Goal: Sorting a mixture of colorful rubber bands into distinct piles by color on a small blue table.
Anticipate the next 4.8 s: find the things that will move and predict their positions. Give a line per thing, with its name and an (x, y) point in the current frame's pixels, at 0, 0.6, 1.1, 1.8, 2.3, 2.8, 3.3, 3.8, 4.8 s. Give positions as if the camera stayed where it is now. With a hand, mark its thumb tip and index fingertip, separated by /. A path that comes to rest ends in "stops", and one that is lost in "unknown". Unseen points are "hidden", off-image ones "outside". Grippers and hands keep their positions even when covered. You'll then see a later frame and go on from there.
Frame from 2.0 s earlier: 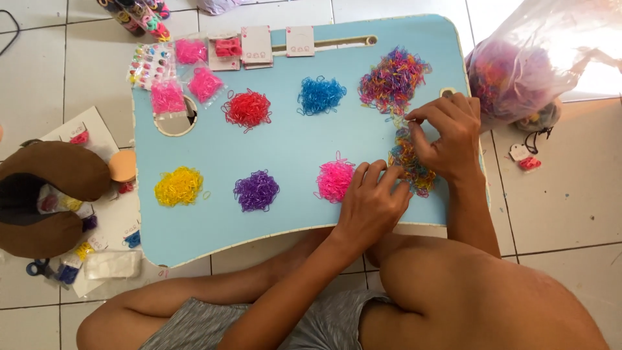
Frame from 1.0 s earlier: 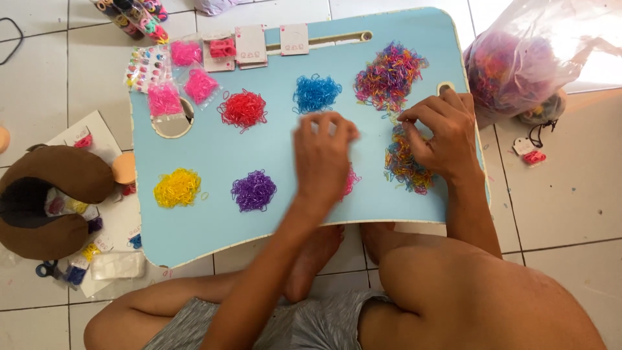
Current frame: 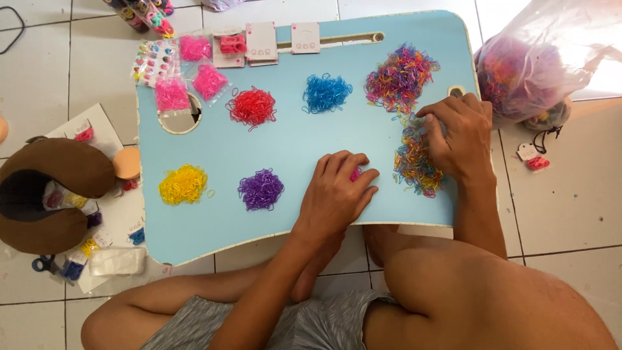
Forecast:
left hand: (374, 184)/(373, 173) (370, 182)/(368, 180) (370, 183)/(370, 179) (370, 184)/(369, 178) (371, 184)/(370, 180) (371, 182)/(369, 177) (372, 184)/(372, 178) (373, 184)/(372, 177) (335, 167)/(325, 130)
right hand: (430, 113)/(419, 117) (436, 117)/(427, 117) (418, 131)/(417, 133) (422, 120)/(417, 118) (393, 120)/(389, 109) (401, 112)/(399, 110) (390, 107)/(393, 104) (398, 113)/(397, 110) (372, 142)/(374, 145)

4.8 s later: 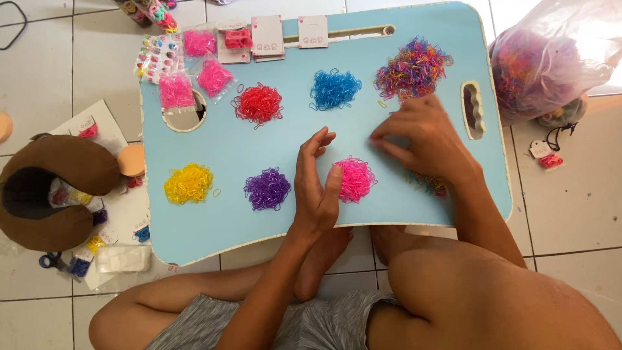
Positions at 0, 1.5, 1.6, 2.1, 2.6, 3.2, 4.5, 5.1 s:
purple rubber band: (393, 114) (393, 114) (393, 114) (397, 104) (399, 107) (366, 160) (249, 185) hidden
left hand: (337, 166)/(326, 128) (382, 173)/(370, 153) (382, 173)/(370, 153) (381, 174)/(370, 153) (380, 173)/(370, 150) (370, 165)/(366, 154) (252, 184)/(249, 180) (252, 186)/(249, 183)
right hand: (375, 139)/(377, 143) (401, 107)/(401, 102) (396, 113)/(394, 103) (402, 105)/(401, 103) (403, 107)/(400, 105) (369, 159)/(367, 159) (414, 186)/(417, 178) (416, 191)/(415, 190)

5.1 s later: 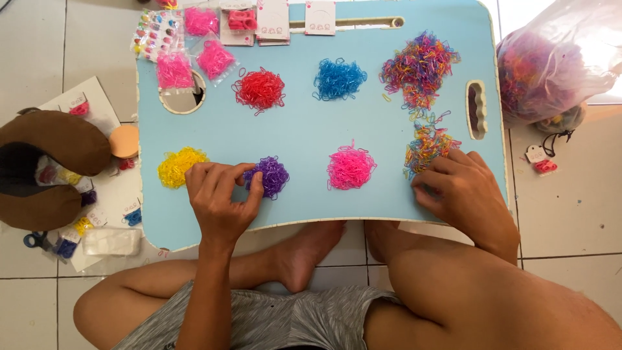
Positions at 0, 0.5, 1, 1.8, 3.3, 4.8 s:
yellow rubber band: hidden (408, 175) (381, 204) (173, 162) hidden hidden
left hand: (256, 171)/(254, 167) (299, 189)/(297, 182) (382, 203)/(378, 197) (172, 168)/(172, 167) (222, 173)/(175, 141) (215, 167)/(189, 147)
right hand: (422, 186)/(421, 184) (416, 182)/(412, 176) (385, 201)/(386, 189) (426, 151)/(435, 140) (443, 99)/(441, 99) (434, 138)/(434, 134)

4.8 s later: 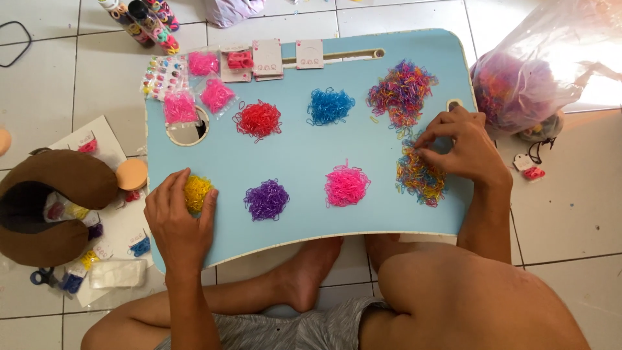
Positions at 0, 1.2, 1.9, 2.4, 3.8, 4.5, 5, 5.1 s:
blue rubber band: hidden (419, 149) (405, 156) hidden hidden hidden hidden hidden
blue rubber band: hidden hidden hidden hidden (395, 163) (400, 149) hidden hidden
left hand: (215, 189)/(191, 172) (221, 188)/(182, 169) (407, 162)/(402, 144) (293, 126)/(294, 118) (366, 200)/(360, 162) (393, 148)/(394, 145) (354, 132)/(350, 116) (371, 165)/(361, 138)
right hand: (420, 151)/(419, 148) (423, 149)/(422, 150) (404, 157)/(406, 157) (423, 129)/(419, 122) (403, 161)/(397, 162) (407, 148)/(406, 142) (433, 118)/(428, 116) (428, 126)/(421, 123)

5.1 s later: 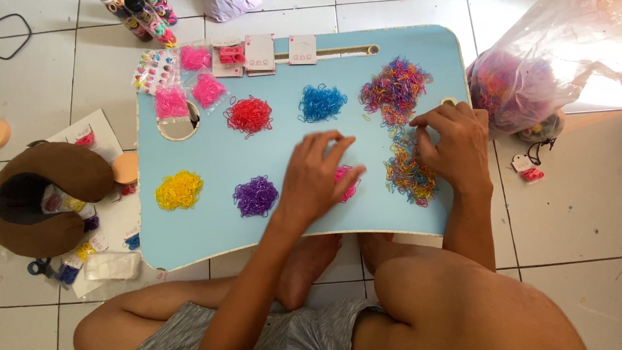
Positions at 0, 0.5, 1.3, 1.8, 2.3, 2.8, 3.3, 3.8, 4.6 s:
pink rubber band: hidden hidden hidden hidden (398, 136) (401, 133) hidden hidden (371, 146)
left hand: (362, 165)/(352, 138) (364, 189)/(354, 154) (363, 190)/(352, 156) (363, 191)/(354, 158) (364, 192)/(353, 159) (363, 192)/(353, 160) (363, 193)/(352, 160) (363, 193)/(352, 160) (359, 190)/(347, 152)
right hand: (421, 126)/(414, 123) (411, 138)/(405, 141) (428, 133)/(408, 142) (429, 130)/(407, 132) (423, 130)/(402, 134) (410, 131)/(406, 126) (406, 130)/(401, 125) (404, 129)/(405, 129) (382, 145)/(382, 139)

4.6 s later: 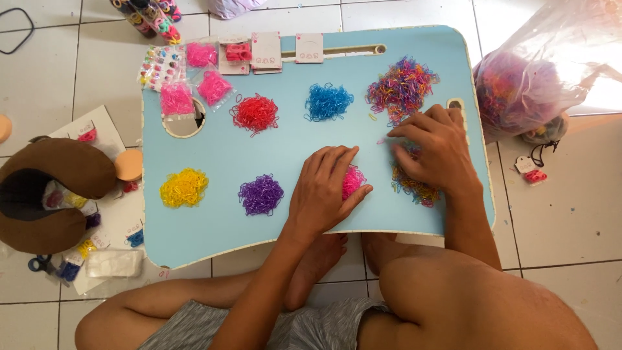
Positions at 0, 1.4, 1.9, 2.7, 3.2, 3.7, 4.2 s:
purple rubber band: hidden hidden hidden (399, 124) (399, 133) (411, 120) (426, 115)
left hand: (368, 186)/(357, 148) (367, 189)/(367, 178) (366, 192)/(366, 177) (365, 177)/(360, 150) (399, 136)/(396, 135) (408, 124)/(408, 126) (417, 113)/(423, 113)
right hand: (393, 142)/(392, 136) (441, 103)/(435, 103) (414, 121)/(413, 115) (408, 119)/(404, 119) (403, 128)/(400, 131) (418, 121)/(410, 115) (432, 113)/(430, 105)

